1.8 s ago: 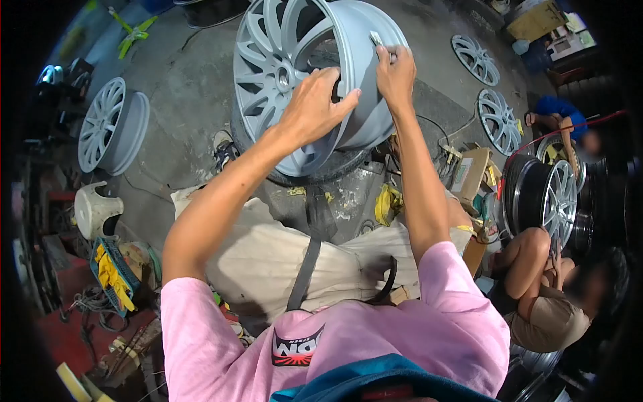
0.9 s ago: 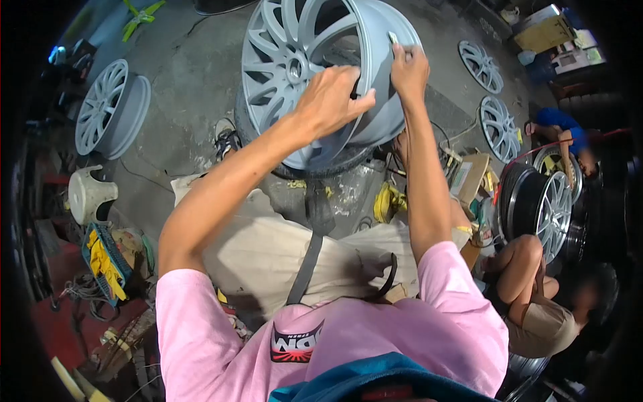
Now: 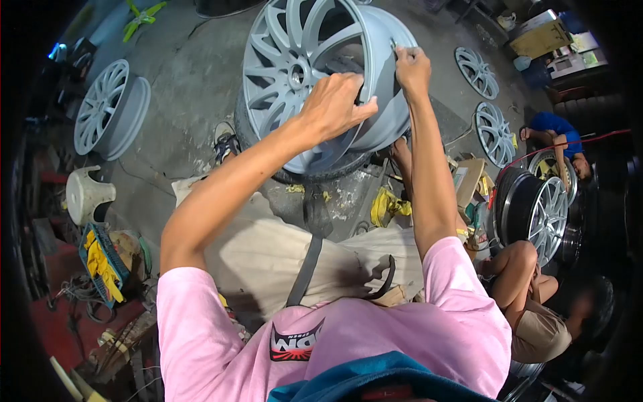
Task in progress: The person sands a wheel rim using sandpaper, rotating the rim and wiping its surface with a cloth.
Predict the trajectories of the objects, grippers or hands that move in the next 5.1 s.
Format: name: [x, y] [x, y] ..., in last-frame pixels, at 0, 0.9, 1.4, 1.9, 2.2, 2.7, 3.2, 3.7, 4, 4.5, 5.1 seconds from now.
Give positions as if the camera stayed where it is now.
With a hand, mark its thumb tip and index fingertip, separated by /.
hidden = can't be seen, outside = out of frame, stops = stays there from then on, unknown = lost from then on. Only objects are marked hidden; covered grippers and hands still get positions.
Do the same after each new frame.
grey primed wheel rim: [328, 80] [357, 78] [357, 71] [357, 71] [357, 71] [354, 74] [351, 72] [349, 76] [348, 76] [347, 77] [342, 77]
small metal scraper blade: [395, 48] [412, 118] [395, 134] [401, 55] [397, 53] [397, 57] [401, 57] [399, 58] stops
left hand: [374, 100]/[351, 94] [379, 90]/[359, 83] [398, 138]/[382, 141] [396, 146]/[382, 142] [371, 68]/[356, 42] [381, 78]/[340, 22] [375, 73]/[344, 20] [376, 75]/[340, 22] [374, 76]/[340, 21] [376, 76]/[344, 22] [373, 76]/[338, 23]
right hand: [397, 49]/[402, 56] [420, 116]/[411, 120] [402, 142]/[397, 143] [409, 68]/[409, 62] [404, 55]/[407, 54] [400, 58]/[399, 55] [410, 64]/[412, 62] [402, 70]/[406, 69] [403, 73]/[403, 74] [405, 65]/[403, 68] [398, 66]/[398, 69]

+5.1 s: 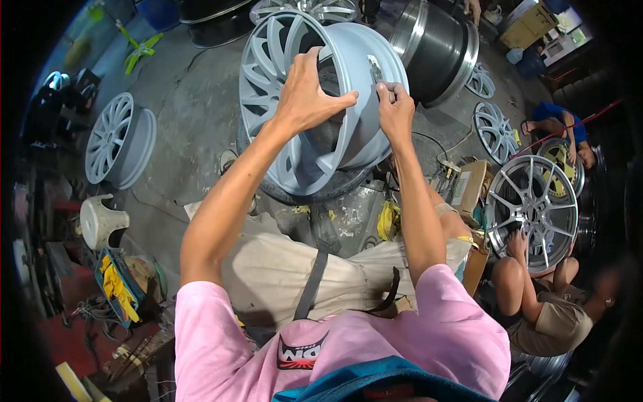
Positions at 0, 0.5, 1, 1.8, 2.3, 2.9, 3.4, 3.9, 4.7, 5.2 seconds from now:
right hand: [380, 81]/[382, 84] [383, 71]/[386, 73] [376, 72]/[378, 75] [376, 69]/[380, 72] [376, 70]/[380, 74] [373, 63]/[378, 67] [371, 67]/[377, 71] [378, 62]/[383, 68] [377, 71]/[382, 76] [381, 63]/[386, 68]

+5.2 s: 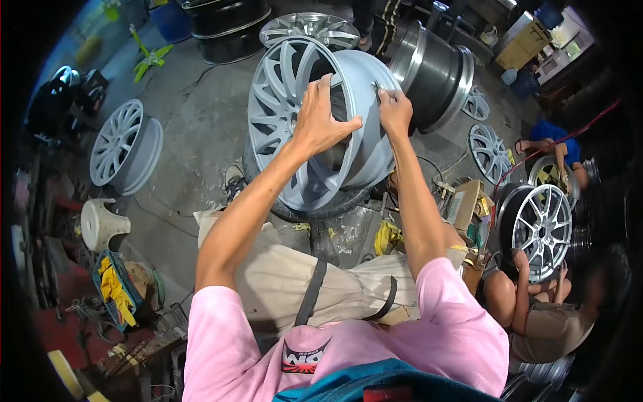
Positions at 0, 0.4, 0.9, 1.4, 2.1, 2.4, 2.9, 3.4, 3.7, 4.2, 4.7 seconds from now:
right hand: [381, 90]/[386, 94] [375, 95]/[378, 100] [375, 86]/[380, 91] [376, 87]/[382, 92] [380, 109]/[381, 113] [379, 97]/[381, 100] [384, 98]/[388, 101] [382, 90]/[386, 95] [381, 93]/[385, 98] [382, 101]/[386, 105] [384, 103]/[386, 107]

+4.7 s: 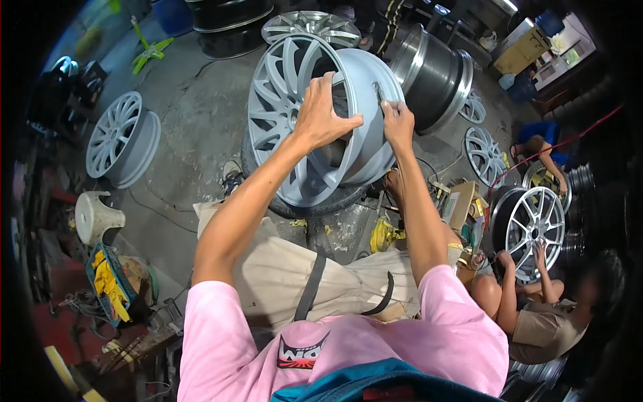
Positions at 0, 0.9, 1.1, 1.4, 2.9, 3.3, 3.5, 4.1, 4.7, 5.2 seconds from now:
grey primed wheel rim: [327, 118] [337, 119] [337, 120] [336, 118] [403, 153] [370, 138] [356, 135] [336, 138] [333, 138] [343, 122]
small metal scraper blade: [382, 96] [376, 88] [376, 86] [375, 85] [375, 209] hidden hidden hidden hidden hidden
left hand: [359, 117]/[331, 71] [359, 114]/[332, 69] [360, 116]/[333, 71] [360, 117]/[333, 70] [430, 224]/[408, 217] [381, 69]/[365, 55] [368, 113]/[335, 74] [352, 140]/[337, 131] [308, 105]/[306, 101] [320, 96]/[318, 102]
right hand: [385, 102]/[387, 106] [378, 87]/[381, 92] [378, 89]/[380, 94] [377, 86]/[381, 90] [379, 207]/[381, 208] [363, 215]/[367, 214] [369, 200]/[373, 207] [340, 227]/[346, 234] [339, 223]/[348, 220] [335, 220]/[343, 219]

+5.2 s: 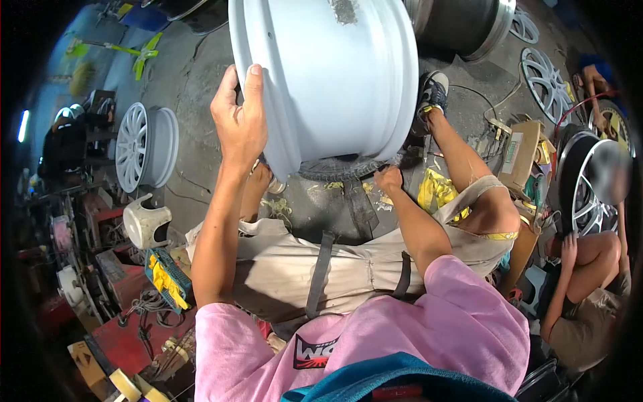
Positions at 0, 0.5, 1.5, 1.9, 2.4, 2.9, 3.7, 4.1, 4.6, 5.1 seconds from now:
grey primed wheel rim: [323, 78] [327, 110] [323, 73] stops
small white paper scrap: hidden [364, 204] hidden hidden hidden hidden [339, 226] stops
left hand: [255, 68]/[264, 73] [229, 73]/[237, 73] [227, 137]/[251, 131] [270, 141]/[278, 144] [299, 152]/[294, 162] [342, 164]/[326, 168] [349, 165]/[333, 178] [314, 172]/[301, 188] [350, 170]/[332, 184] [329, 153]/[319, 167]
right hand: [375, 174]/[385, 171] [370, 205]/[371, 205] [505, 240]/[505, 241] [453, 242]/[458, 241] [461, 229]/[468, 222] [458, 232]/[463, 228] [471, 227]/[474, 226] [463, 235]/[463, 232] [455, 243]/[461, 245] [531, 179]/[535, 171]

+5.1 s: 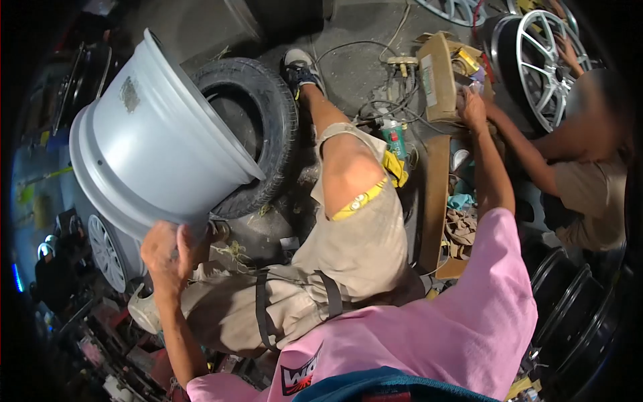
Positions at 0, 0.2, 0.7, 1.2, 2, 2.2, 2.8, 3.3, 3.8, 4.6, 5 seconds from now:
dark grey sandpaper piece: hidden hidden hidden hidden [419, 198] [419, 159] [173, 255] [164, 251] [164, 257] [107, 80] [109, 85]
round grey sanding disc: hidden hidden [468, 65] [474, 84] hidden hidden hidden hidden hidden hidden hidden
left hand: [174, 225]/[178, 238] [205, 226]/[202, 233] [212, 241]/[203, 247] [189, 289]/[184, 301] [206, 276]/[198, 291] [215, 268]/[202, 283] [151, 243]/[162, 225] [148, 260]/[156, 246] [144, 260]/[155, 259] [77, 143]/[86, 144] [80, 140]/[84, 140]
right hand: [463, 97]/[464, 86] [453, 89]/[453, 81] [473, 76]/[471, 77] [479, 85]/[475, 96] [415, 197]/[420, 201] [421, 158]/[418, 157] [189, 262]/[175, 254] [167, 244]/[179, 241] [172, 256]/[174, 252] [109, 97]/[112, 84] [107, 102]/[111, 89]

